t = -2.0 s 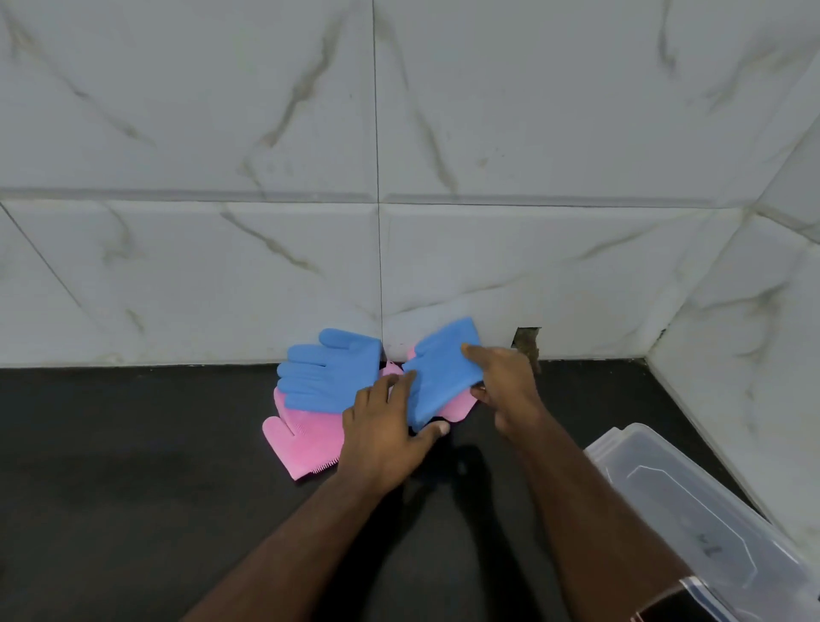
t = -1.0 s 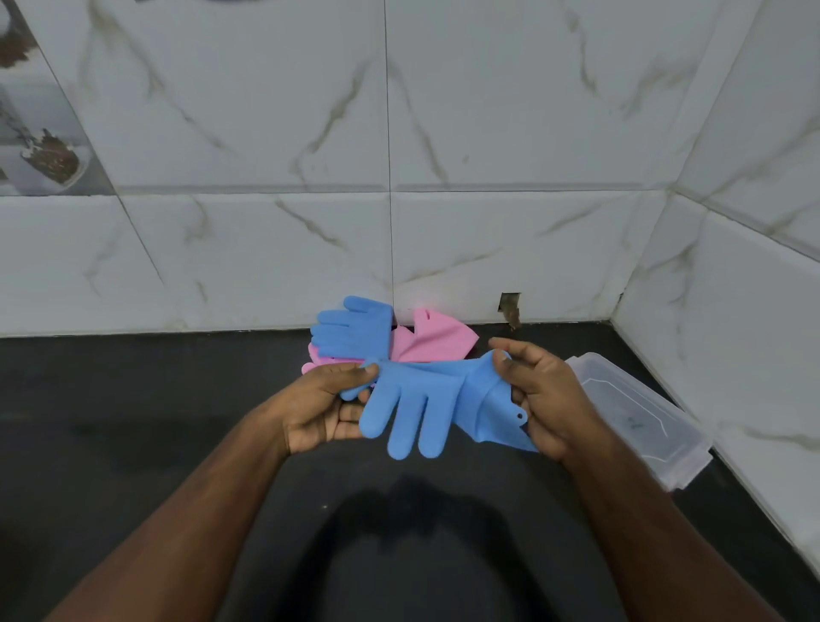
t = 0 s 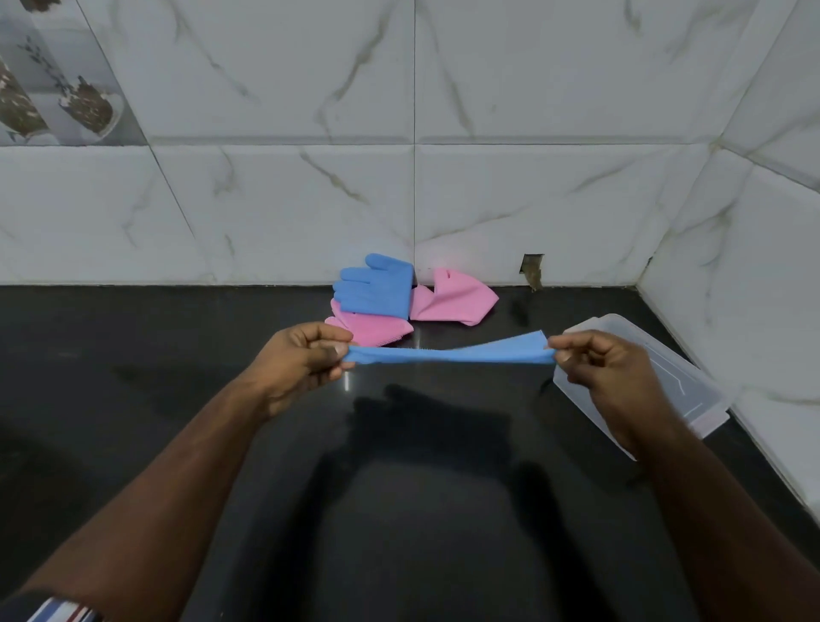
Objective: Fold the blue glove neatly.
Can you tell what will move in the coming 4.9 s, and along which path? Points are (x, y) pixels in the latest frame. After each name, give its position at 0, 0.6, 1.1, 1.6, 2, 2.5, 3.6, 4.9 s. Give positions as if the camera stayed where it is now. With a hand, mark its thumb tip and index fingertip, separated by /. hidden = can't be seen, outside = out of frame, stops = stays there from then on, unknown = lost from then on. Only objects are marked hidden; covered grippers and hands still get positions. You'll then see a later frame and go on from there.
blue silicone glove: (451, 353) (410, 442) (443, 435) (440, 434) (437, 435) (424, 449) (434, 454) (434, 454)
blue silicone glove: (377, 287) (377, 287) (377, 287) (377, 287) (377, 287) (377, 287) (373, 284) (434, 350)
pink silicone glove: (369, 328) (369, 328) (369, 328) (369, 328) (369, 328) (369, 328) (363, 319) (363, 305)
left hand: (344, 347)/(350, 342) (336, 419)/(325, 412) (330, 427)/(337, 419) (397, 489)/(392, 479) (383, 475)/(383, 479) (369, 432)/(369, 439) (369, 343)/(371, 337) (359, 283)/(361, 281)
right hand: (560, 359)/(551, 345) (478, 454)/(477, 428) (526, 408)/(519, 383) (481, 472)/(468, 463) (475, 474)/(464, 466) (453, 439)/(451, 435) (400, 312)/(405, 309) (440, 283)/(444, 269)

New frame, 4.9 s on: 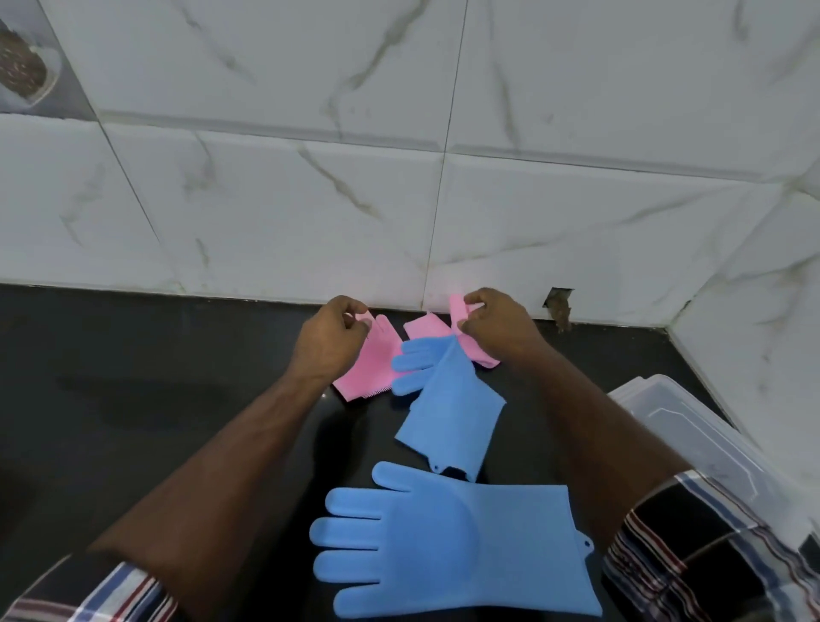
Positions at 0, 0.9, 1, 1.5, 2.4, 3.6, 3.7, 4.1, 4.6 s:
blue silicone glove: (448, 404) (442, 397) (446, 390) (474, 395) (468, 491) (453, 537) (444, 539) (452, 543) (451, 547)
pink silicone glove: (373, 359) (368, 378) stops
left hand: (363, 320)/(365, 316) (425, 355)/(426, 361) (435, 349)/(438, 354) (389, 320)/(404, 332) (359, 473)/(371, 455) (297, 536)/(313, 531) (293, 529)/(312, 528) (309, 514)/(312, 531) (309, 524)/(309, 538)
right hand: (462, 324)/(465, 305) (431, 382)/(460, 369) (433, 385)/(457, 372) (526, 365)/(516, 348) (596, 500)/(568, 471) (394, 606)/(373, 592) (430, 569)/(411, 553) (575, 538)/(587, 521) (575, 579)/(572, 579)

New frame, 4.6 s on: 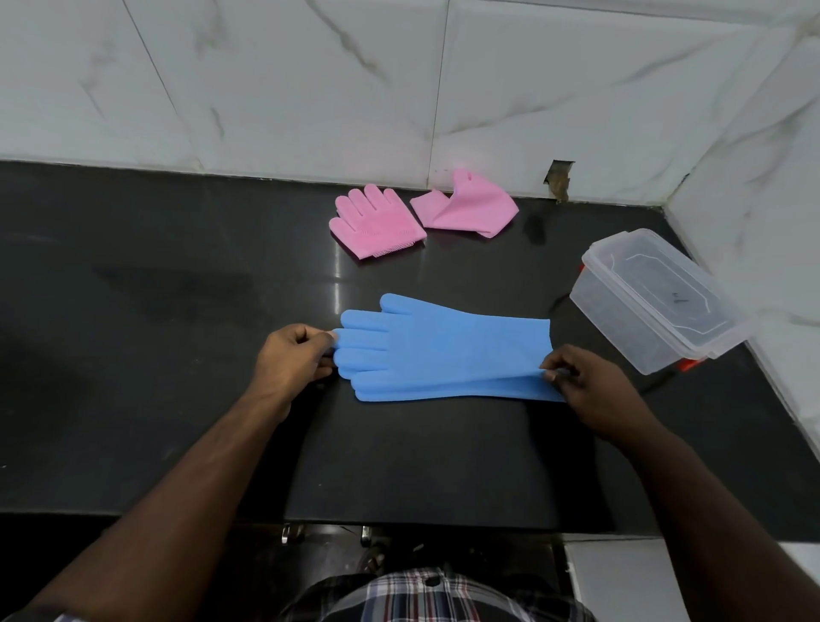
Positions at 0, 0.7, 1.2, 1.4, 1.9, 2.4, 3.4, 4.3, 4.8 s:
blue silicone glove: (448, 351) (449, 354) (447, 353) (446, 353) (450, 352) (466, 354) (479, 356) (461, 356) (453, 354)
left hand: (333, 333)/(334, 346) (333, 344)/(337, 348) (425, 363)/(424, 305) (416, 388)/(426, 302) (410, 393)/(413, 304) (457, 382)/(462, 312) (456, 386)/(462, 315) (362, 321)/(366, 294) (345, 318)/(344, 300)
right hand: (548, 375)/(545, 374) (532, 394)/(530, 386) (472, 357)/(475, 319) (460, 364)/(461, 315) (481, 353)/(489, 311) (554, 354)/(571, 374) (554, 353)/(564, 357) (557, 341)/(561, 345) (554, 330)/(558, 329)

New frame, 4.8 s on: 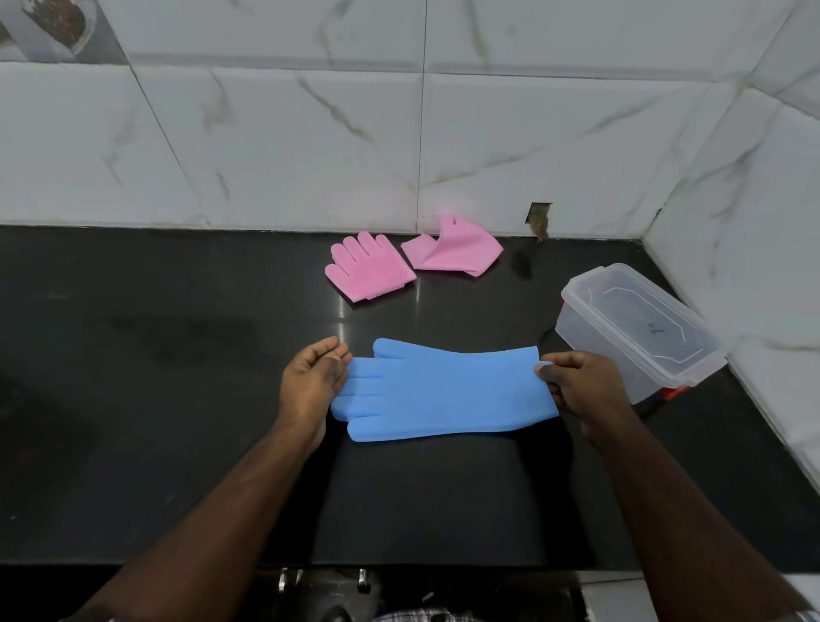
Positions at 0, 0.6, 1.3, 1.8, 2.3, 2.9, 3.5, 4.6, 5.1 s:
blue silicone glove: (442, 391) (434, 392) (387, 401) (413, 389) (445, 386) (430, 386) (377, 403) (393, 371) (375, 392)
left hand: (338, 360)/(337, 343) (323, 377)/(323, 370) (338, 401)/(339, 387) (381, 390)/(373, 348) (429, 421)/(430, 354) (427, 419)/(424, 352) (324, 379)/(325, 370) (341, 376)/(333, 393) (350, 383)/(333, 391)
right hand: (537, 364)/(542, 363) (524, 338)/(525, 334) (391, 335)/(383, 325) (463, 324)/(462, 314) (514, 332)/(515, 324) (459, 318)/(457, 305) (363, 349)/(354, 340) (360, 388)/(348, 372) (377, 388)/(359, 374)

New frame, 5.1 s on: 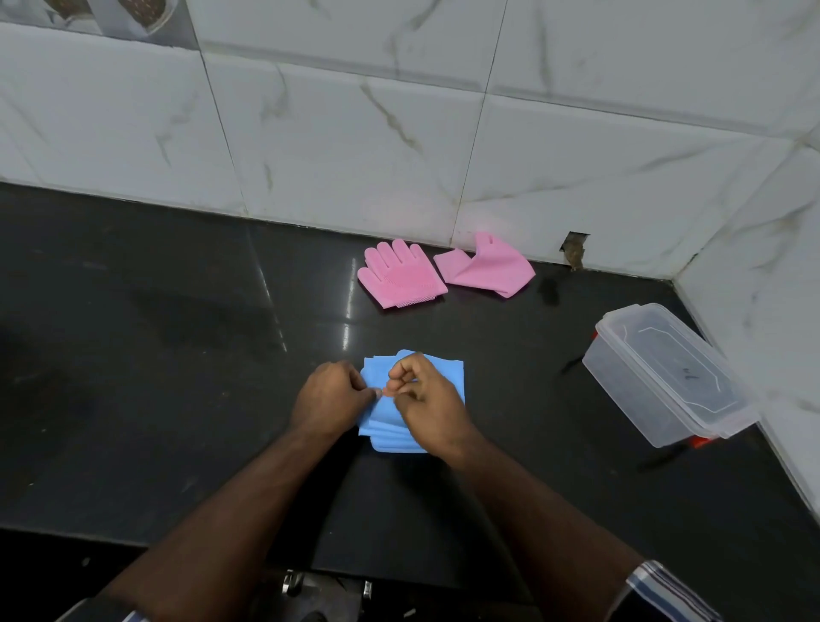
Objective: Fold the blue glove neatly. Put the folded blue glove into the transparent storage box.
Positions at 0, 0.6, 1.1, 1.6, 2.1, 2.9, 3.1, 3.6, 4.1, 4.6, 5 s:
blue silicone glove: (407, 404) (425, 400) (428, 400) (428, 401) (432, 405) (414, 398) stops
transparent storage box with red latches: (647, 392) (647, 392) (647, 392) (647, 392) (647, 392) (648, 387) (637, 385) (558, 400) (544, 392) stops
transparent plastic lid: (678, 369) (678, 369) (678, 369) (678, 369) (678, 369) (681, 363) (667, 363) (570, 383) (554, 379) stops
left hand: (377, 390)/(360, 396) (414, 388)/(421, 372) (418, 398)/(413, 366) (416, 397)/(415, 361) (425, 393)/(418, 354) (610, 409)/(597, 358) (614, 384)/(591, 338) (537, 349)/(515, 315) (511, 341)/(509, 310) (512, 338)/(508, 314) (514, 335)/(508, 312)
right hand: (407, 399)/(392, 383) (427, 406)/(435, 371) (439, 426)/(444, 390) (440, 447)/(444, 413) (459, 441)/(461, 403) (695, 370)/(713, 352) (679, 369)/(700, 362) (608, 349)/(619, 342) (584, 330)/(588, 344) (589, 320)/(574, 326) (581, 324)/(581, 313)

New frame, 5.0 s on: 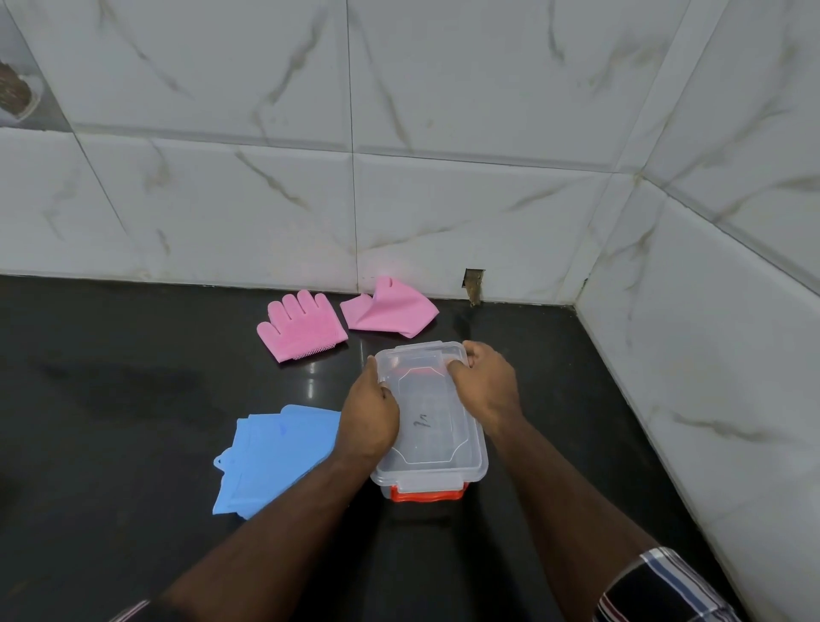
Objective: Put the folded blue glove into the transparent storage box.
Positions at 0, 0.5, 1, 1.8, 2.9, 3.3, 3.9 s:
transparent plastic lid: (428, 414) (427, 408) (546, 350) (516, 443) stops
left hand: (384, 378)/(383, 355) (379, 373)/(381, 357) (380, 382)/(365, 367) (340, 391)/(334, 373) (249, 469)/(251, 420) (241, 479)/(245, 423) (226, 480)/(237, 423)
right hand: (453, 360)/(457, 349) (465, 398)/(461, 389) (553, 324)/(562, 321) (506, 403)/(502, 397) (304, 461)/(334, 421) (308, 449)/(352, 422) (288, 448)/(301, 432)

